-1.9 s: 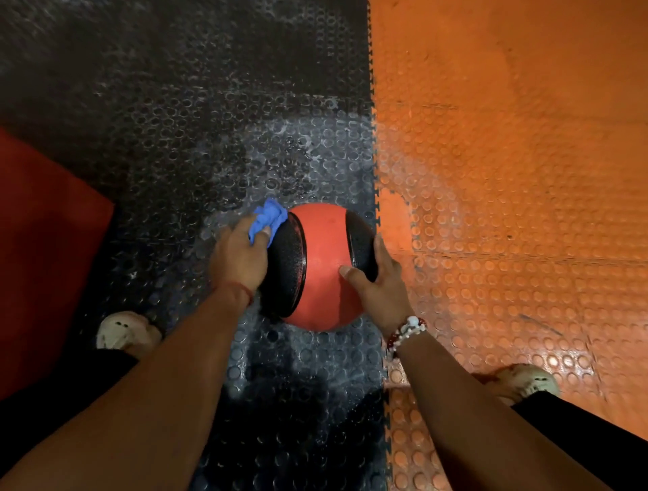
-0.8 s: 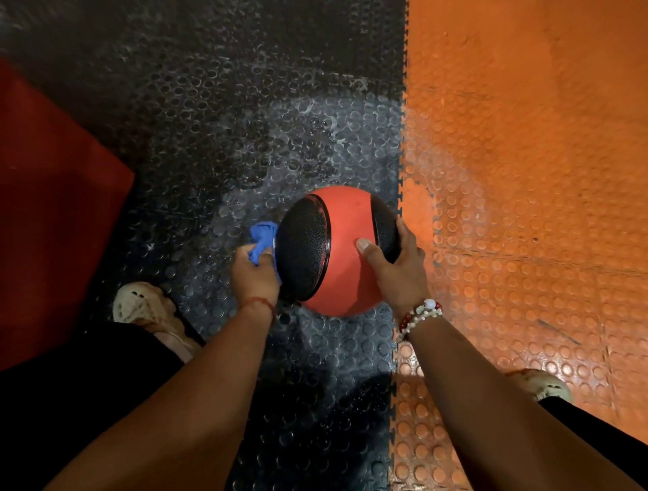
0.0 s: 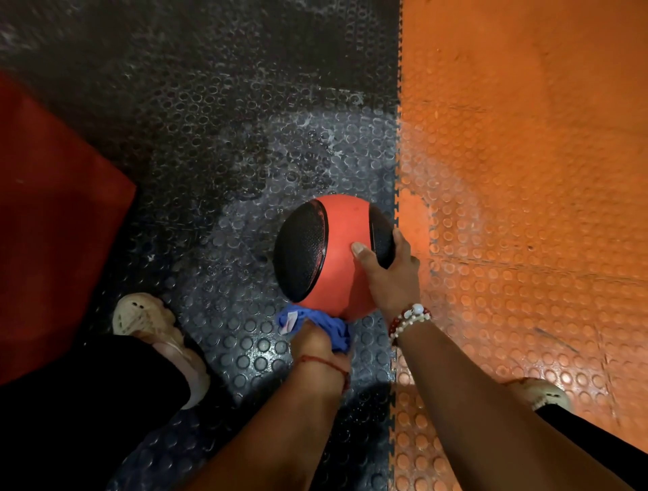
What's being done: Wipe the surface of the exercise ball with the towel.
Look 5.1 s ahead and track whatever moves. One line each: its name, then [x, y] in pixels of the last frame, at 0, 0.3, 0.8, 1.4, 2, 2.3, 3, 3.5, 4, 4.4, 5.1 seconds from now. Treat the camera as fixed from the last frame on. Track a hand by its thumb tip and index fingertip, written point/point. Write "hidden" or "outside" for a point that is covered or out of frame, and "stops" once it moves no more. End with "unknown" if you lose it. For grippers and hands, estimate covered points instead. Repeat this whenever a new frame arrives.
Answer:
blue towel: [315, 324] [274, 307] [282, 246] [278, 235] [279, 224] [265, 258] [287, 291] [263, 252] [324, 193] [339, 195] [367, 207]
left hand: [333, 302]/[317, 308] [274, 305]/[282, 304] [292, 264]/[284, 257] [283, 242]/[279, 251] [286, 225]/[282, 234] [266, 259]/[274, 264] [284, 288]/[291, 292] [261, 255]/[263, 255] [314, 191]/[309, 193] [329, 192]/[324, 192] [345, 188]/[348, 161]
right hand: [353, 245]/[396, 227] [348, 256]/[389, 257] [351, 251]/[383, 219] [349, 254]/[388, 220] [352, 255]/[393, 223] [355, 247]/[394, 221] [364, 243]/[403, 223] [350, 258]/[395, 230] [341, 273]/[384, 237] [339, 276]/[380, 236] [351, 267]/[387, 235]

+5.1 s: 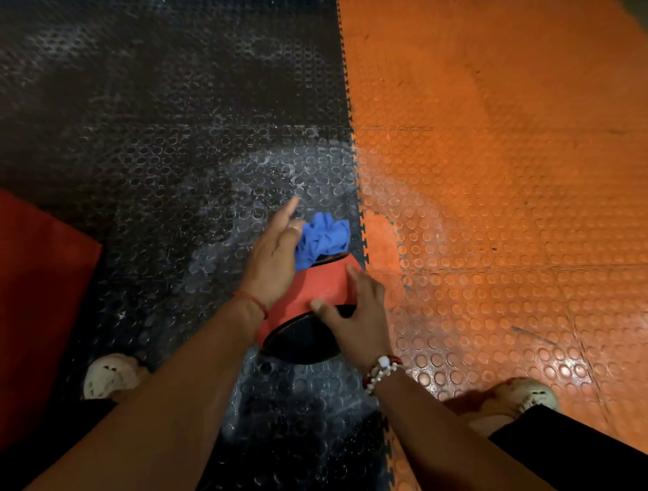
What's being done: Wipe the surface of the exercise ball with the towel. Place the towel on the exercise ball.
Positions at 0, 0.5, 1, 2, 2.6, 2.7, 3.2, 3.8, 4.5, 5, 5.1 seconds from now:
blue towel: [322, 239] [301, 242] [371, 264] [376, 298] [383, 281] [363, 275] [379, 311] [384, 299] [375, 317] [416, 308] [434, 300]
left hand: [298, 225]/[299, 198] [257, 248]/[249, 232] [276, 253]/[270, 243] [283, 247]/[269, 238] [279, 250]/[255, 246] [276, 249]/[255, 246] [271, 260]/[248, 259] [266, 276]/[238, 286] [270, 282]/[238, 286] [379, 302]/[381, 282] [416, 301]/[420, 283]
right hand: [314, 300]/[348, 262] [291, 253]/[317, 231] [372, 261]/[373, 274] [363, 283]/[357, 295] [376, 276]/[370, 289] [355, 277]/[354, 287] [382, 301]/[371, 304] [382, 292]/[369, 303] [373, 308]/[368, 314] [429, 303]/[421, 308] [446, 291]/[440, 301]

